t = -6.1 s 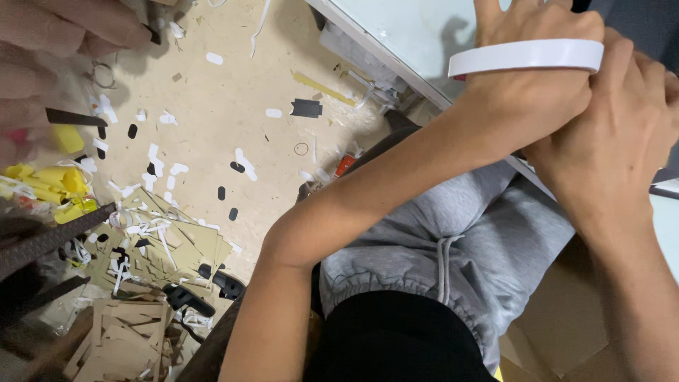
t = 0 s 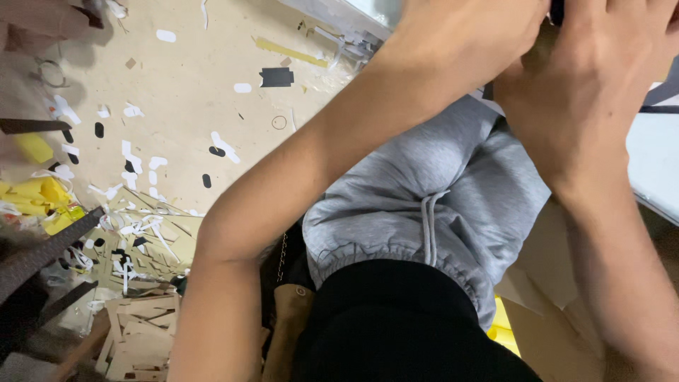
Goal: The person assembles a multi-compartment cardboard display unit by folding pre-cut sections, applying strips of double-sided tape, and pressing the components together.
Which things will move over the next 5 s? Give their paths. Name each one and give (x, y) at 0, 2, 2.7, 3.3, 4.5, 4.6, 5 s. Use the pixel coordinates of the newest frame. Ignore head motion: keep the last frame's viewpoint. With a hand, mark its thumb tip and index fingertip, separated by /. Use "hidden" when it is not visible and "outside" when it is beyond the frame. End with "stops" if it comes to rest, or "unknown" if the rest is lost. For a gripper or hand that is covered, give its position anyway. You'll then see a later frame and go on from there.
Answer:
black cardboard display box with checkered edge: (660, 74) (640, 53) (635, 43) (652, 53) (666, 53) (676, 55) (664, 51)
right hand: (541, 14)/outside (491, 43)/(435, 20) (479, 4)/outside outside (519, 4)/outside outside outside

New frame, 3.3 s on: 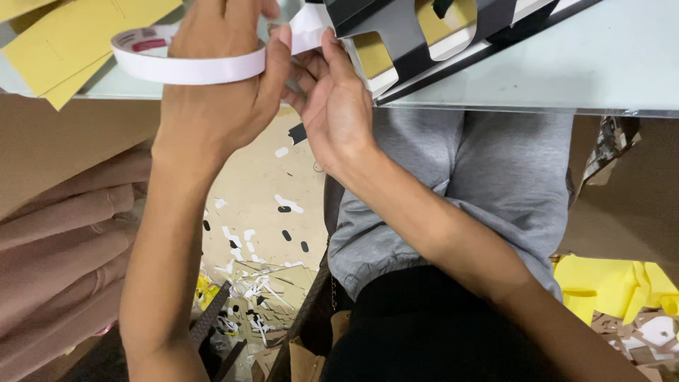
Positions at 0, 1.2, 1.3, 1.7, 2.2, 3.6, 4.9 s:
black cardboard display box with checkered edge: (435, 16) (433, 17) (433, 18) (430, 17) (432, 16) outside outside
roll of white double-sided tape: (189, 53) (174, 76) (181, 77) (172, 77) (181, 80) outside outside
left hand: (280, 31)/(266, 14) (261, 34)/(261, 47) (268, 35)/(266, 52) (254, 49)/(269, 44) (266, 54)/(260, 51) outside (574, 272)/(593, 228)
right hand: (328, 32)/(309, 34) (326, 37)/(300, 34) (300, 38)/(305, 44) (324, 28)/(296, 24) (286, 43)/(305, 64) (513, 118)/(492, 93) outside

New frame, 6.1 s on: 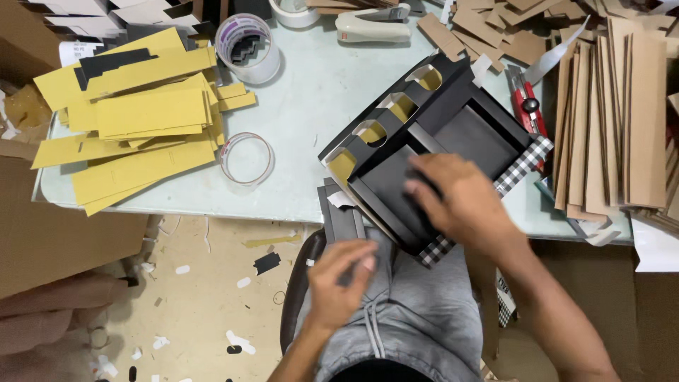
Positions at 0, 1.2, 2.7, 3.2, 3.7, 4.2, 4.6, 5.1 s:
black cardboard display box with checkered edge: (435, 154) (432, 153) (404, 151) (393, 150) (388, 149) (386, 150) (385, 149) (377, 158)
left hand: (371, 260)/(376, 248) (338, 182)/(339, 157) (341, 188)/(341, 160) (328, 191)/(330, 163) (332, 201)/(312, 193) (339, 212)/(324, 194) (334, 217)/(330, 188) (340, 227)/(328, 183)
right hand: (409, 187)/(409, 159) (385, 244)/(373, 216) (437, 184)/(437, 170) (425, 182)/(435, 162) (385, 239)/(390, 223) (382, 234)/(383, 218) (383, 238)/(384, 216) (394, 242)/(399, 225)

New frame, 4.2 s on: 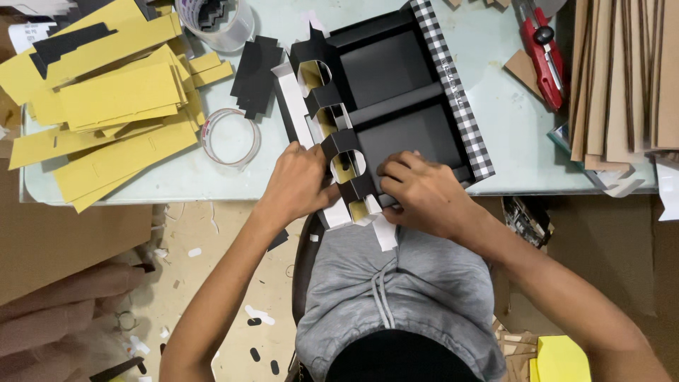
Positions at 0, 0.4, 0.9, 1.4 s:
black cardboard display box with checkered edge: (384, 115) (383, 114) (375, 126) (377, 125)
left hand: (339, 188)/(321, 170) (334, 193)/(327, 163) (341, 204)/(322, 159) (341, 214)/(311, 156)
right hand: (387, 207)/(387, 191) (388, 211)/(387, 188) (400, 215)/(404, 198) (426, 209)/(412, 203)

